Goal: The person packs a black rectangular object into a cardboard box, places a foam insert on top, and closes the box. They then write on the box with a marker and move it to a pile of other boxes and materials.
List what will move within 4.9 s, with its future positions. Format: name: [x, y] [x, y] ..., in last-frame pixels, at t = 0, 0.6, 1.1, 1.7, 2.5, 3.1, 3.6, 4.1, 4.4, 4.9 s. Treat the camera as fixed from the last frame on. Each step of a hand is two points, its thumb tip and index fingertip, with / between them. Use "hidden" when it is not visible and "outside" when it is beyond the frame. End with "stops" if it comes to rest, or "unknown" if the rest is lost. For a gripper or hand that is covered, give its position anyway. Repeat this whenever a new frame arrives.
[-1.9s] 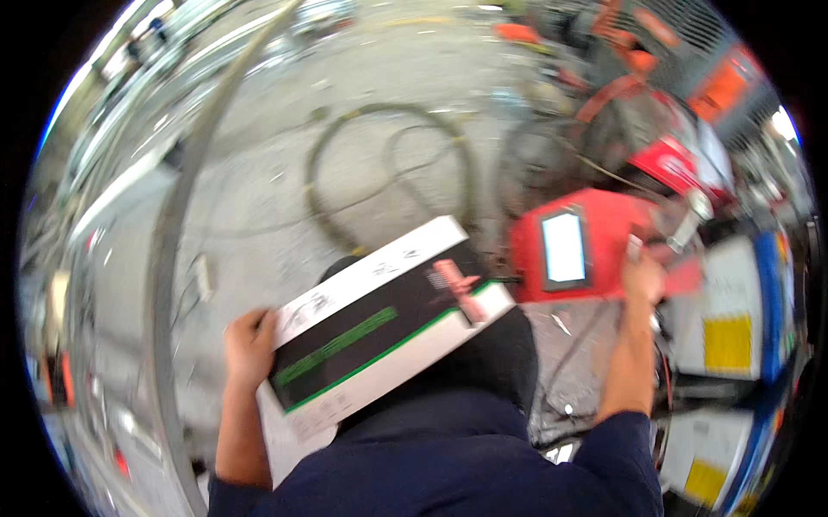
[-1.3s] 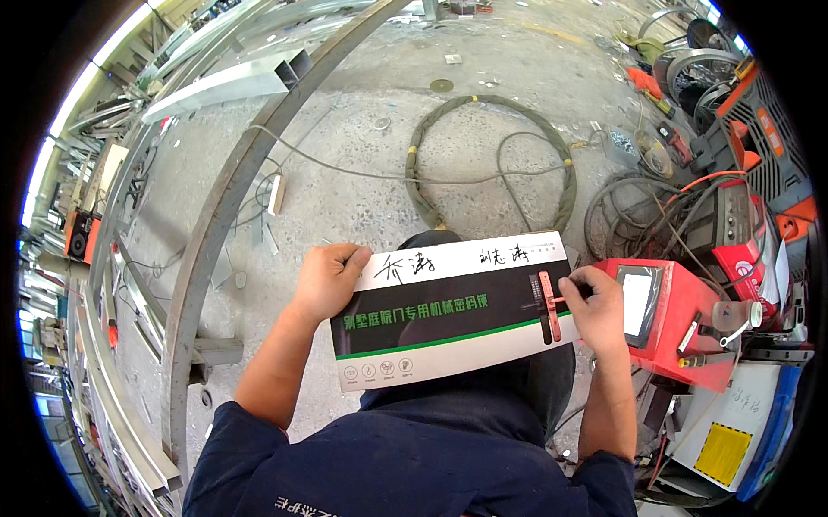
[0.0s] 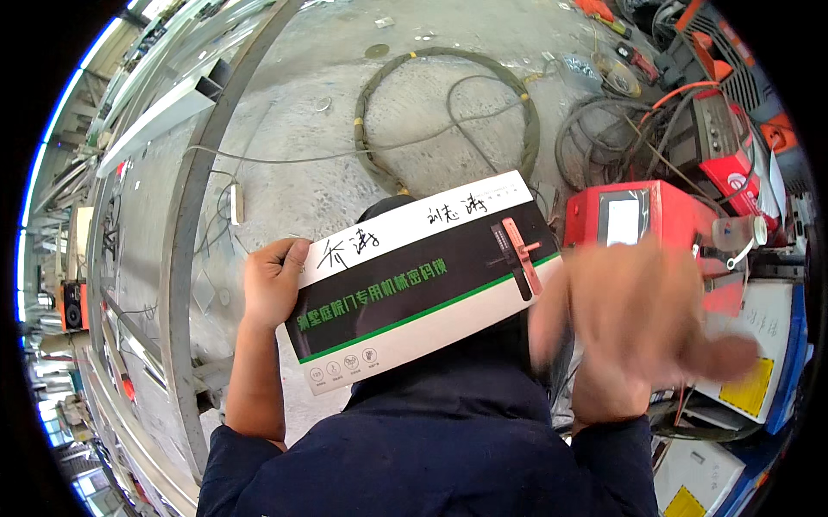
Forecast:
black and white lock box: [417, 282] [410, 296] [418, 306] [500, 263] [569, 362] outside outside outside outside outside
left hand: [302, 246]/[307, 252] [307, 247]/[312, 249] [306, 259]/[310, 253] [379, 286]/[397, 180] [454, 256]/[466, 224] [335, 313]/[337, 298] [346, 137]/[341, 134] outside/[462, 494] outside outside
right hand: [716, 310]/[609, 342] [370, 231]/[386, 226] [383, 233]/[405, 226] [515, 238]/[527, 252] [600, 341]/[572, 355] outside outside outside outside outside

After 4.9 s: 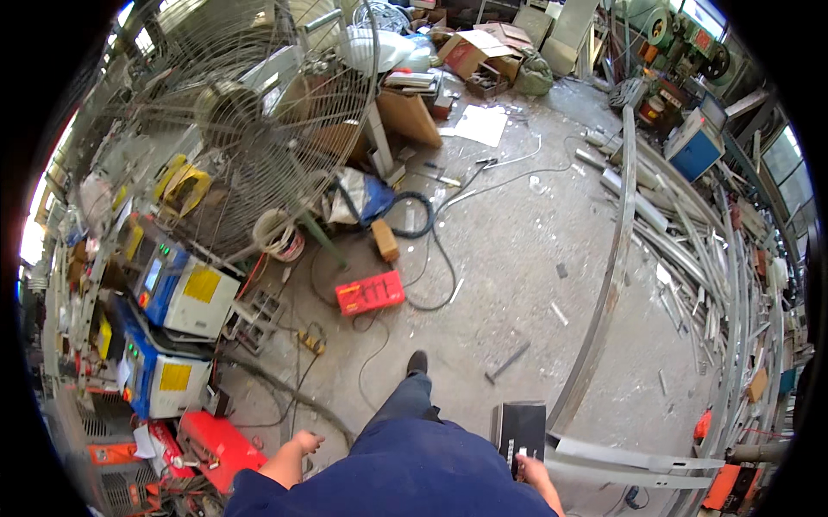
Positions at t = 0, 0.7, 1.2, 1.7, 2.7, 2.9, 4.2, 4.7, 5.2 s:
black and white lock box: [521, 436] [569, 316] [599, 252] [585, 188] [563, 148] [563, 152] [574, 179] stops
left hand: [326, 438]/[321, 443] [401, 260]/[392, 265] [432, 226]/[420, 234] [464, 151]/[454, 156] [591, 10]/[596, 16] [586, 5]/[591, 11] unknown
right hand: [518, 456]/[519, 463] [560, 343]/[560, 348] [593, 272]/[592, 280] [587, 202]/[590, 211] [576, 157]/[581, 161] [577, 160]/[580, 166] [574, 181]/[581, 189] stops

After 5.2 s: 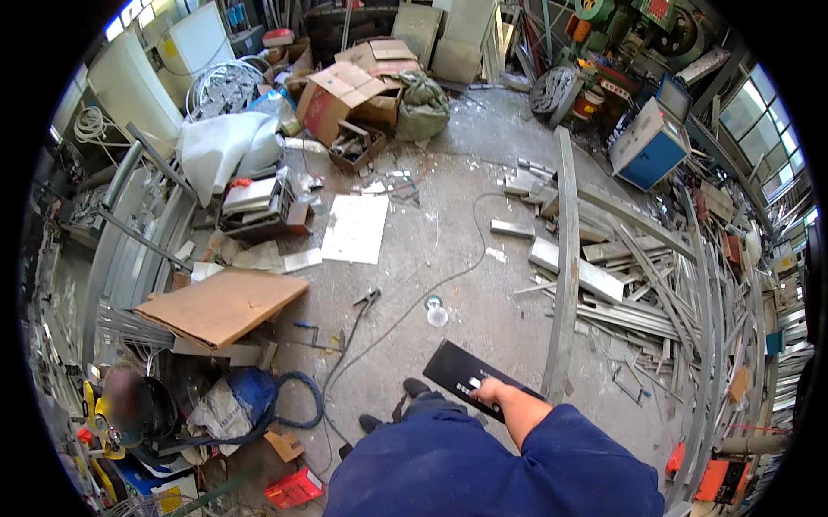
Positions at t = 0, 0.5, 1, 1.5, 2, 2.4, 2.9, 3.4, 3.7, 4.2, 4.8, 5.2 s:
black and white lock box: [476, 381] [478, 384] [466, 371] [457, 367] [456, 369] [459, 371] [463, 358] [481, 324] [482, 290] [443, 211] [399, 117] [391, 115]
right hand: [467, 397]/[481, 394] [474, 401]/[485, 398] [469, 390]/[482, 386] [466, 385]/[478, 376] [466, 388]/[478, 381] [468, 390]/[478, 388] [473, 380]/[483, 382] [484, 345]/[490, 353] [487, 312]/[491, 321] [447, 229]/[449, 237] [399, 125]/[402, 128] [391, 125]/[396, 123]

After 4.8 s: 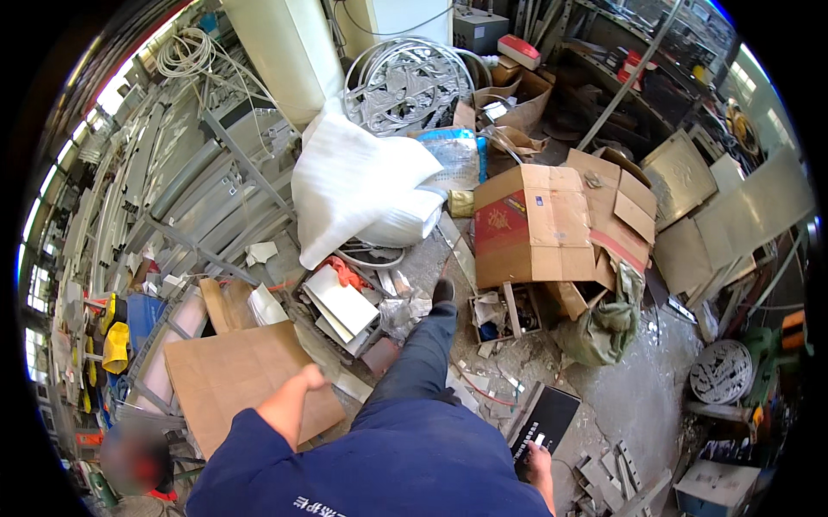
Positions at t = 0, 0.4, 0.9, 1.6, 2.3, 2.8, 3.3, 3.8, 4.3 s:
black and white lock box: [543, 427] [552, 391] [532, 317] [536, 298] [533, 311] [524, 311] [525, 325] [525, 295] [528, 302]
large white foam sheet: [352, 181] [352, 181] [361, 161] [325, 194] [254, 254] [314, 247] stops
white and pale blue woven sack: [408, 217] [408, 217] [408, 217] [408, 217] [408, 217] [408, 217] [404, 221] [361, 126] [369, 110]
left hand: [331, 383]/[323, 376] [376, 219]/[363, 200] [373, 150]/[380, 137] [312, 225]/[308, 232] [238, 379]/[235, 385] [396, 218]/[384, 211] [389, 222]/[387, 236] [342, 143]/[338, 146] [351, 114]/[357, 117]
right hand: [530, 441]/[529, 447] [527, 426]/[534, 427] [520, 334]/[526, 339] [533, 309]/[535, 317] [531, 324]/[533, 331] [521, 320]/[525, 329] [534, 342]/[532, 345] [526, 306]/[529, 316] [523, 313]/[528, 323]

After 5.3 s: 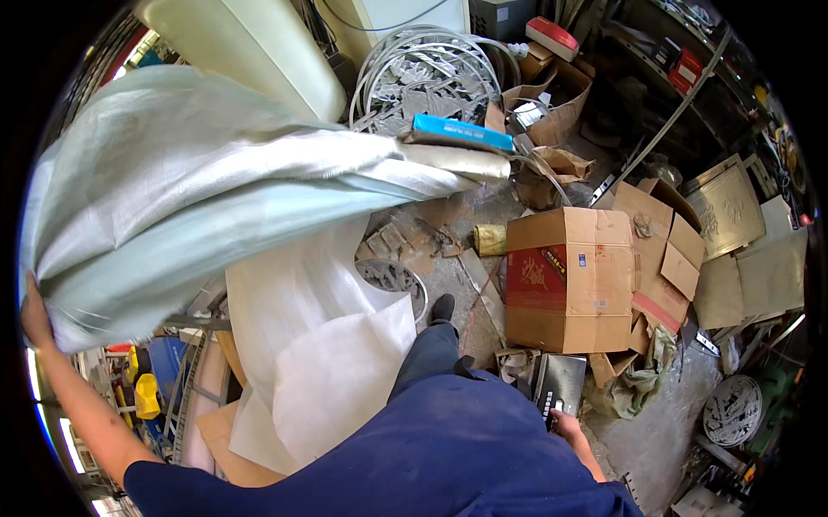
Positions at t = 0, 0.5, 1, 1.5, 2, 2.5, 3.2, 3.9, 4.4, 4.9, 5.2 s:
black and white lock box: [559, 390] [557, 383] [572, 365] [602, 297] [612, 290] stops
white and pale blue woven sack: hidden hidden [250, 284] [264, 329] [312, 370] [338, 420] [312, 508] [294, 459] [277, 399] [338, 371] [351, 382]
flat blue and brown carton: [459, 136] [459, 136] [459, 136] [459, 136] [459, 136] [459, 136] [459, 136] [459, 136] [459, 136] [459, 136] [443, 175]
right hand: [548, 409]/[545, 416] [553, 396]/[551, 402] [583, 348]/[582, 357] [606, 285]/[603, 291] [498, 258]/[478, 276] [393, 333]/[398, 338] outside [390, 467]/[383, 446] [546, 338]/[563, 328] [506, 244]/[529, 236] [502, 234]/[520, 233]

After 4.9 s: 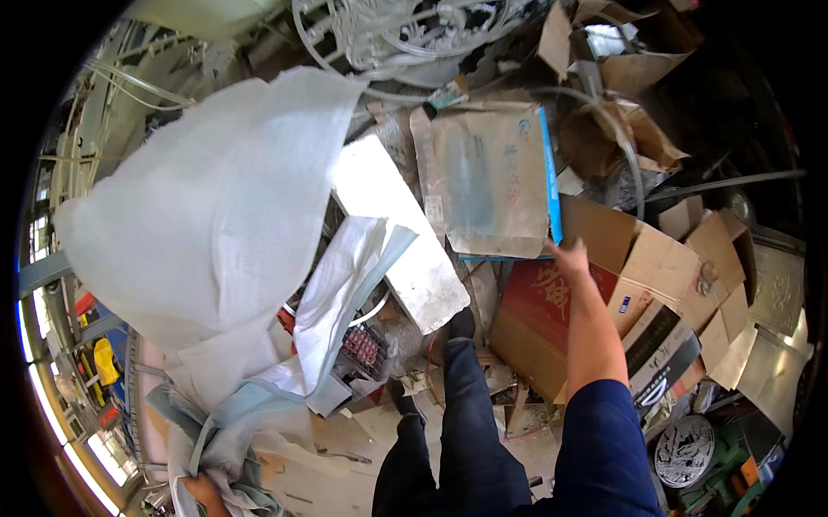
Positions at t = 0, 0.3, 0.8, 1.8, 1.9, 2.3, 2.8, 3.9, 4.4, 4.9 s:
white and pale blue woven sack: [278, 375] [291, 396] [294, 385] [339, 467] [338, 447] [337, 418] [302, 372] [346, 358] stops
flat blue and brown carton: [488, 181] [489, 179] [578, 195] [209, 418] [225, 392] [210, 373] [210, 373] [210, 373] [210, 373] hidden
dark metal hand tool: hidden hidden hidden hidden hidden hidden hidden [425, 181] [423, 166] [481, 269]
left hand: [197, 479]/[185, 472] [215, 472]/[202, 470] [227, 474]/[214, 467] [262, 506]/[253, 501] [263, 497]/[255, 491] [253, 488]/[250, 482] [209, 453]/[216, 447] [404, 370]/[398, 348] [380, 358]/[378, 346] [385, 373]/[378, 359]
right hand: [536, 243]/[572, 233] [532, 213]/[557, 214] [600, 282]/[608, 271] [216, 431]/[229, 402] [225, 404]/[247, 378] [347, 382]/[373, 368] [515, 424]/[520, 426] [467, 264]/[482, 260] [440, 190]/[449, 187] [468, 290]/[469, 304]

